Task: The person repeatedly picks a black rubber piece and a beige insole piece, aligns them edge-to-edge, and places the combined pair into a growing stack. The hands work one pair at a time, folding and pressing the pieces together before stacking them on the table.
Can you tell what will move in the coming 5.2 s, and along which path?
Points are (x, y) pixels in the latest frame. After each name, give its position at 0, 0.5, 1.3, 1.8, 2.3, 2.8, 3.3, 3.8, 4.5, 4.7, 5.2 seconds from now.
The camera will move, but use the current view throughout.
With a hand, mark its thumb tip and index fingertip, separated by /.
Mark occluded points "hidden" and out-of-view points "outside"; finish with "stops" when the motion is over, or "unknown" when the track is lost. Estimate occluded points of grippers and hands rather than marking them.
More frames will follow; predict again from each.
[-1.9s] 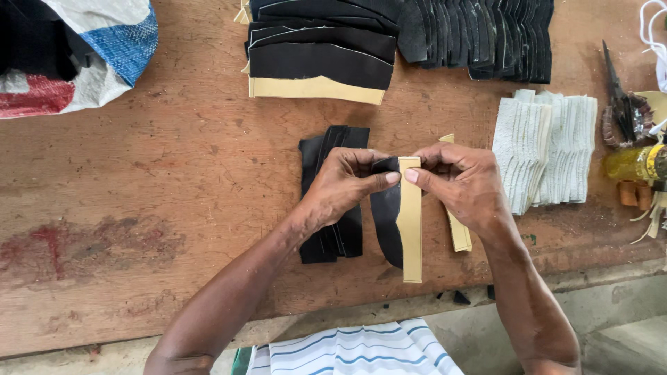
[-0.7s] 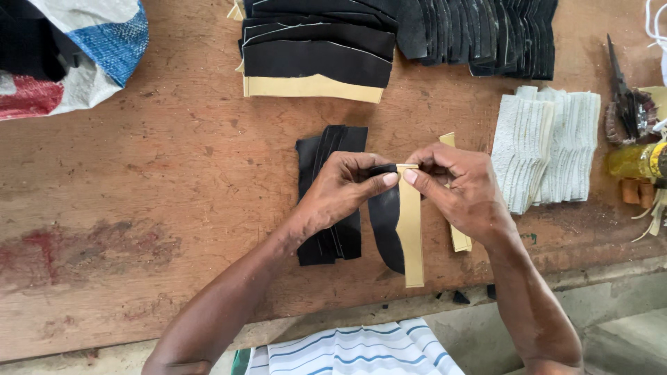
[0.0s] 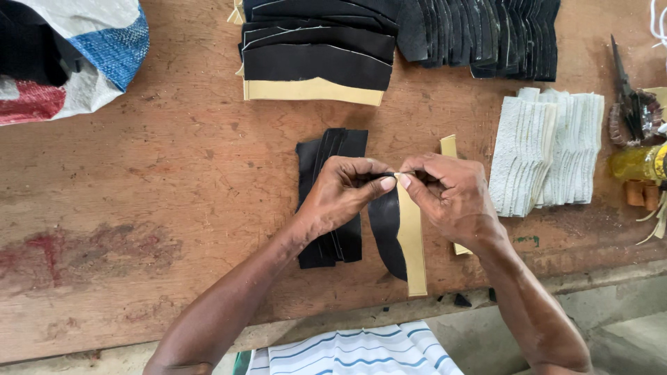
black rubber piece: (385, 223) (394, 220) (433, 198) (413, 195) (405, 195) stops
beige insole strip: (411, 232) (426, 215) (408, 191) (388, 189) (377, 187) (377, 184) (377, 186) stops
left hand: (393, 182)/(397, 177) (377, 168)/(386, 171) (394, 205)/(402, 181) (396, 191)/(396, 166) (389, 183)/(388, 163) (389, 180)/(389, 160) (389, 180)/(390, 155) (391, 182)/(392, 156) (392, 184)/(394, 155) (391, 183)/(395, 157) (387, 176)/(387, 155)
right hand: (403, 178)/(402, 173) (463, 172)/(442, 156) (438, 188)/(431, 174) (416, 191)/(414, 175) (404, 185)/(405, 174) (403, 180)/(403, 171) (403, 182)/(398, 176) (403, 183)/(399, 179) (404, 187)/(404, 171) (409, 179)/(408, 160) (406, 175)/(405, 154)

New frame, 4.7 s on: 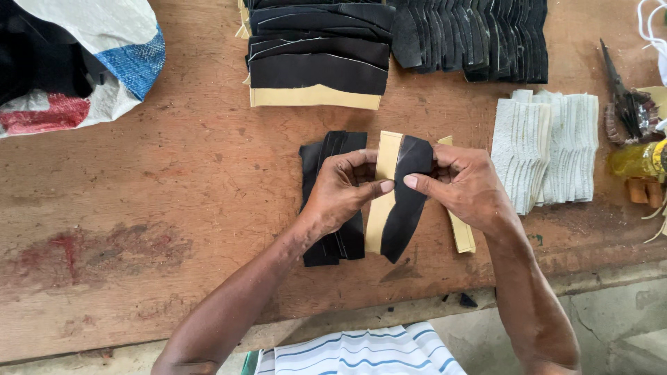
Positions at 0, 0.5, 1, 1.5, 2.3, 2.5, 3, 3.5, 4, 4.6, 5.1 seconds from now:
black rubber piece: (409, 198) (407, 198) (406, 201) (408, 209) (407, 212) (414, 212) (412, 215) (414, 217) (422, 219) (314, 77) (313, 83)
beige insole strip: (382, 192) (380, 192) (380, 195) (383, 208) (382, 211) (388, 211) (387, 216) (392, 220) (399, 226) (312, 105) (316, 103)
left hand: (392, 185)/(395, 160) (388, 178)/(388, 159) (392, 183)/(391, 160) (390, 180)/(390, 152) (384, 171)/(386, 155) (387, 171)/(391, 161) (388, 171)/(392, 164) (389, 174)/(392, 164) (395, 184)/(396, 182) (286, 135)/(270, 110) (335, 180)/(340, 133)
right hand: (410, 180)/(408, 163) (407, 177)/(405, 157) (404, 181)/(404, 161) (407, 178)/(405, 165) (401, 173)/(401, 163) (403, 171)/(401, 160) (402, 171)/(401, 162) (397, 169)/(392, 165) (404, 179)/(401, 163) (338, 99)/(324, 68) (361, 109)/(362, 71)

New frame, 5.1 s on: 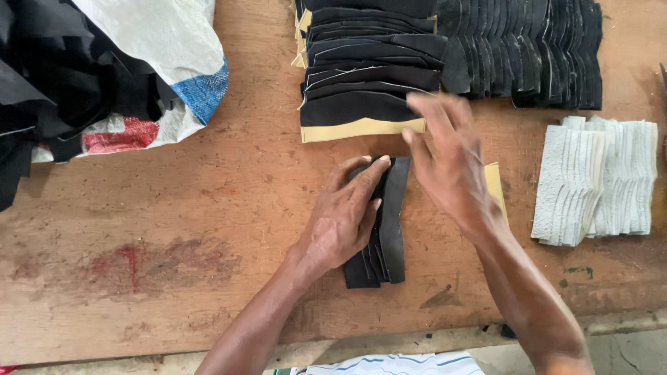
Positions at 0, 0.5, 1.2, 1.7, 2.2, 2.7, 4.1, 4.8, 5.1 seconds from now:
black rubber piece: (394, 219) (395, 220) (413, 258) (413, 258) (413, 258) (413, 258) (421, 190) (421, 192) (434, 199)
beige insole strip: (498, 214) (498, 214) (498, 214) (490, 228) (490, 231) (491, 232) (455, 242) (451, 232) (477, 198)
left hand: (375, 201)/(384, 156) (365, 204)/(391, 177) (369, 206)/(385, 183) (427, 206)/(442, 179) (441, 192)/(487, 142) (435, 197)/(484, 142) (404, 189)/(397, 151) (409, 191)/(409, 165) (422, 203)/(419, 174)
right hand: (404, 132)/(408, 96) (412, 210)/(409, 195) (456, 203)/(450, 181) (472, 189)/(474, 175) (470, 196)/(475, 187) (461, 202)/(471, 188) (451, 245)/(432, 218) (439, 227)/(446, 232) (467, 204)/(468, 188)

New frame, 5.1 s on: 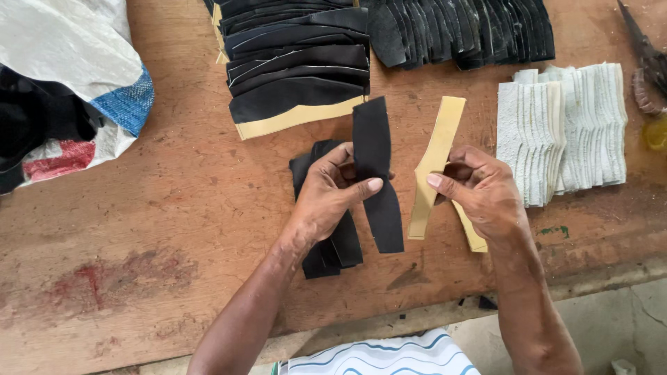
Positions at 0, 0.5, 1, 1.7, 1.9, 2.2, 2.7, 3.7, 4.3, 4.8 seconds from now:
beige insole strip: (431, 170) (419, 170) (411, 176) (407, 179) (409, 184) (407, 189) (401, 185) (403, 191) (400, 192) (396, 186)
left hand: (381, 183)/(377, 155) (382, 185)/(380, 157) (383, 184)/(381, 152) (385, 185)/(383, 155) (389, 188)/(388, 165) (391, 189)/(389, 170) (385, 180)/(382, 161) (387, 189)/(385, 169) (389, 190)/(387, 166) (386, 174)/(380, 156)
right hand: (432, 177)/(432, 161) (423, 178)/(425, 161) (416, 178)/(417, 166) (409, 182)/(411, 171) (410, 188)/(413, 181) (404, 190)/(408, 182) (399, 180)/(400, 171) (400, 189)/(400, 180) (396, 189)/(394, 177) (399, 173)/(397, 164)

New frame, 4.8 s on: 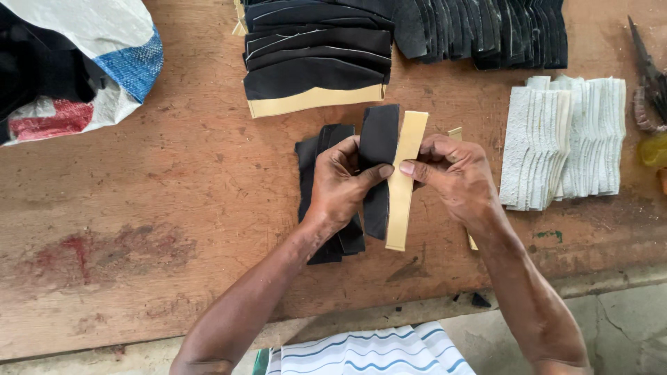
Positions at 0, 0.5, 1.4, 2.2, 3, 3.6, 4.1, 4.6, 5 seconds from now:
black rubber piece: (377, 172) (377, 174) (388, 186) (386, 192) (383, 196) (387, 198) (388, 198) (390, 201) (385, 204)
beige insole strip: (402, 180) (404, 181) (415, 191) (410, 198) (408, 205) stops
left hand: (392, 167)/(388, 149) (392, 169)/(387, 149) (400, 180)/(397, 155) (398, 164)/(396, 148) (393, 163)/(396, 149) (397, 163)/(400, 146) (400, 166)/(403, 150) stops
right hand: (405, 167)/(404, 158) (409, 167)/(410, 153) (413, 166)/(411, 159) (416, 152)/(418, 142) (415, 164)/(420, 153) (418, 161)/(422, 147) (426, 167)/(426, 154) (425, 167)/(426, 154) (425, 161)/(424, 151)

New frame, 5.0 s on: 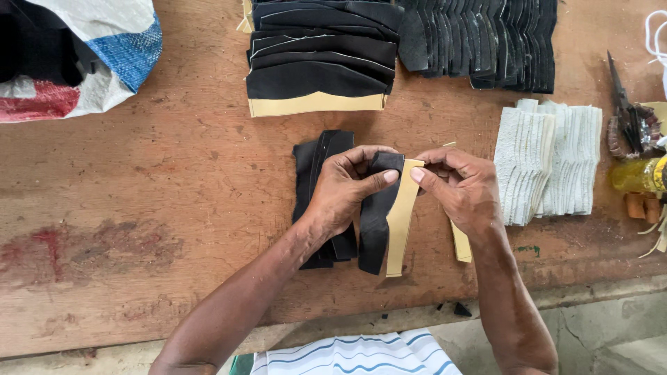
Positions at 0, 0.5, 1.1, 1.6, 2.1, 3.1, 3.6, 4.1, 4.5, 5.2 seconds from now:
black rubber piece: (376, 211) (375, 213) (375, 213) (379, 212) (375, 218) (404, 188) (420, 228) (411, 198) stops
beige insole strip: (400, 217) (399, 221) (398, 220) (402, 219) (400, 223) (423, 168) (414, 198) (385, 188) (382, 189) (383, 182)
left hand: (395, 177)/(395, 157) (393, 173)/(392, 152) (394, 174)/(395, 152) (395, 180)/(397, 158) (394, 181)/(398, 162) (342, 133)/(337, 145) (382, 200)/(389, 172) (395, 186)/(397, 170) (391, 184)/(393, 165) (389, 191)/(389, 169)
right hand: (417, 172)/(416, 162) (416, 172)/(417, 161) (415, 174)/(417, 162) (413, 169)/(414, 159) (406, 179)/(413, 179) (503, 158)/(455, 153) (440, 203)/(444, 174) (417, 189)/(415, 170) (410, 183)/(411, 166) (408, 184)/(413, 164)

